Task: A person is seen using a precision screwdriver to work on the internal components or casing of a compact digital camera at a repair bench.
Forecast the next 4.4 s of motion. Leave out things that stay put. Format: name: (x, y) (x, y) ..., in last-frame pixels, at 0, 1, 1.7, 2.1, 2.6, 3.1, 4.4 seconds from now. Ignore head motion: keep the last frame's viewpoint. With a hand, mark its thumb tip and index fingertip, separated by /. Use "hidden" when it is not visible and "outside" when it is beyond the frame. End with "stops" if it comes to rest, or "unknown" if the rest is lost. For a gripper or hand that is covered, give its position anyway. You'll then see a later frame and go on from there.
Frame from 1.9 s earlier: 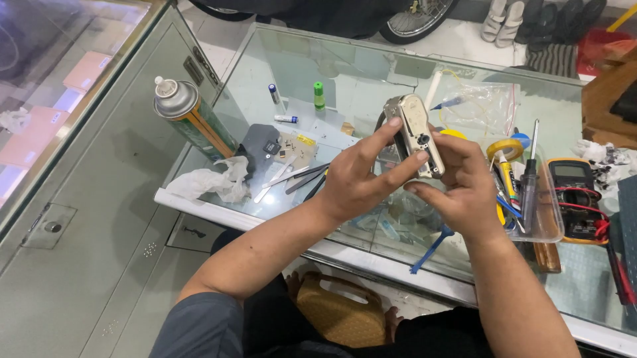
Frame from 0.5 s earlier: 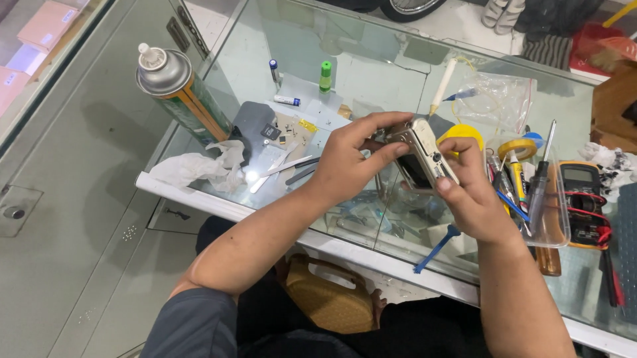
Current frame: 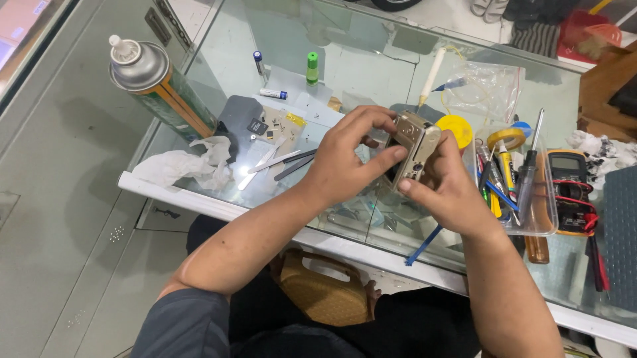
silver compact digital camera: (412, 151) (417, 142) (417, 142) (416, 141) (415, 140) (414, 138) (415, 157)
left hand: (404, 150)/(391, 130) (401, 166)/(392, 113) (407, 167)/(399, 117) (407, 164)/(399, 116) (405, 159)/(399, 116) (405, 156)/(396, 100) (389, 146)/(401, 109)
right hand: (402, 186)/(416, 144) (424, 168)/(434, 137) (420, 167)/(430, 135) (424, 166)/(434, 135) (419, 164)/(430, 135) (416, 168)/(438, 119) (419, 190)/(429, 137)

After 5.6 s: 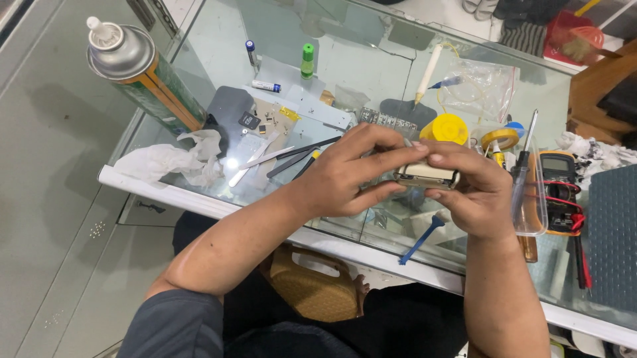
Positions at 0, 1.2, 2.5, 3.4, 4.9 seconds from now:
silver compact digital camera: (426, 173) (402, 171) (414, 172) (409, 170) (413, 154)
left hand: (409, 186)/(426, 154) (402, 183)/(417, 139) (408, 184)/(418, 161) (404, 182)/(412, 159) (421, 203)/(411, 108)
right hand: (424, 189)/(434, 161) (420, 190)/(424, 146) (413, 181)/(426, 158) (416, 183)/(426, 154) (433, 171)/(422, 157)

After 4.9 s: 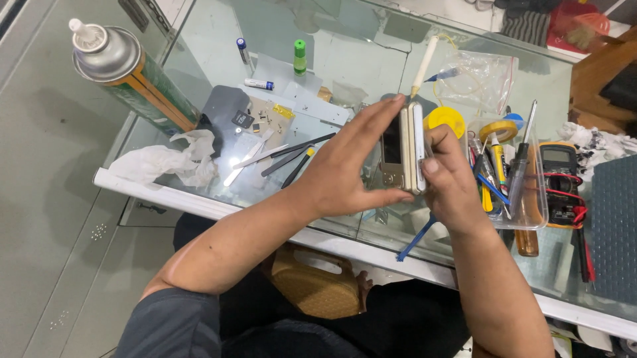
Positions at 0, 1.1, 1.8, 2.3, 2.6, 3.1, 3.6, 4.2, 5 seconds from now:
silver compact digital camera: (406, 148) (407, 166) (419, 161) (440, 142) (433, 146) (430, 149) (430, 170) (430, 170) (420, 164)
left hand: (414, 198)/(401, 101) (412, 223)/(414, 124) (421, 221)/(419, 116) (422, 176)/(450, 138) (416, 175)/(443, 147) (419, 183)/(438, 138) (414, 193)/(424, 167) (415, 194)/(423, 164) (408, 182)/(418, 154)
right hand: (427, 165)/(417, 151) (422, 172)/(413, 155) (437, 182)/(424, 120) (439, 178)/(476, 107) (430, 181)/(460, 140) (433, 177)/(455, 144) (426, 192)/(439, 166) (424, 194)/(437, 165) (422, 186)/(440, 158)

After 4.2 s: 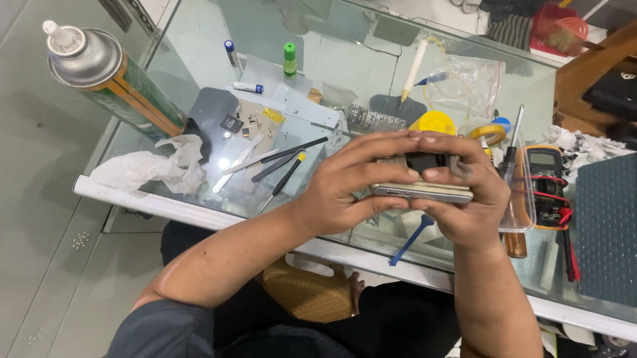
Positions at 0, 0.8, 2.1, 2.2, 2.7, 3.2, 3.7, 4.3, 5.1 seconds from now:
silver compact digital camera: (422, 180) (412, 174) (415, 184) (416, 186) (416, 195) (424, 189) (405, 165) (396, 174) (390, 185)
left hand: (407, 204)/(415, 175) (400, 193)/(410, 164) (402, 204)/(414, 177) (403, 209)/(413, 177) (408, 219)/(415, 184) (402, 218)/(413, 182) (398, 187)/(403, 153) (404, 181)/(392, 134) (368, 188)/(377, 161)
right hand: (416, 204)/(429, 175) (414, 196)/(431, 168) (417, 208)/(430, 178) (419, 209)/(433, 179) (424, 217)/(429, 185) (447, 207)/(444, 178) (412, 178)/(405, 166) (395, 182)/(400, 157) (399, 200)/(408, 172)

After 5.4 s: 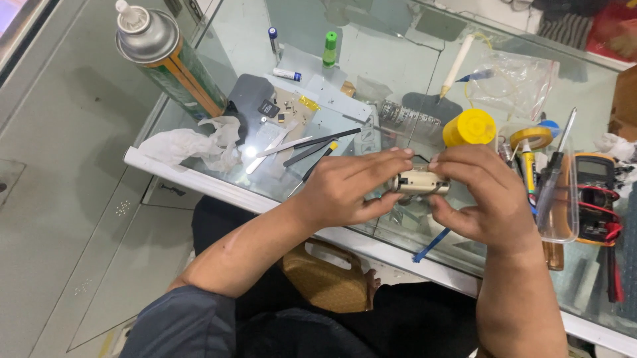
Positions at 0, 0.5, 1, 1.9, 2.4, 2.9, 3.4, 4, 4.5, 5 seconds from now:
silver compact digital camera: (420, 182) (423, 171) (398, 181) (389, 191) stops
left hand: (401, 188)/(409, 164) (405, 186)/(408, 153) (382, 195)/(387, 164) (268, 67)/(276, 66) (293, 84)/(299, 85) (291, 78)/(306, 90) (368, 149)/(371, 146) (385, 167)/(385, 177) (383, 168)/(385, 180) (381, 176)/(387, 180)
right hand: (429, 194)/(435, 168) (423, 184)/(425, 160) (401, 193)/(400, 172) (398, 204)/(398, 180) (397, 204)/(397, 180) (396, 204)/(393, 181) stops

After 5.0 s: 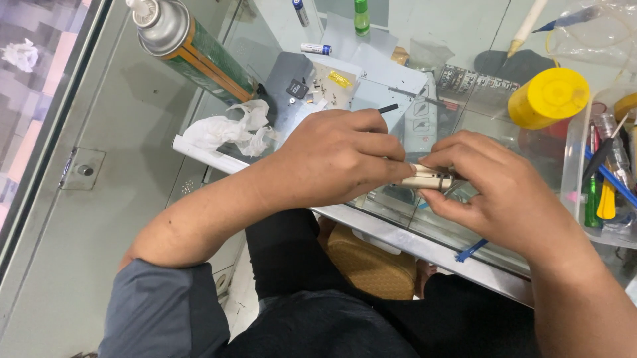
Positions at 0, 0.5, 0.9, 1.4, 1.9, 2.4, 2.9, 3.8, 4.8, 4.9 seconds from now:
black precision screwdriver with yellow cap: (341, 150) (341, 150) (341, 150) (341, 150) (352, 144) (381, 118) (384, 136) hidden hidden hidden
left hand: (403, 166)/(411, 170) (406, 169)/(413, 170) (405, 172)/(415, 171) (337, 134)/(341, 130) (339, 158)/(362, 118) (377, 125)/(356, 57) (385, 149)/(367, 97) (419, 160)/(427, 129) (435, 170)/(452, 154) (444, 179)/(461, 157)

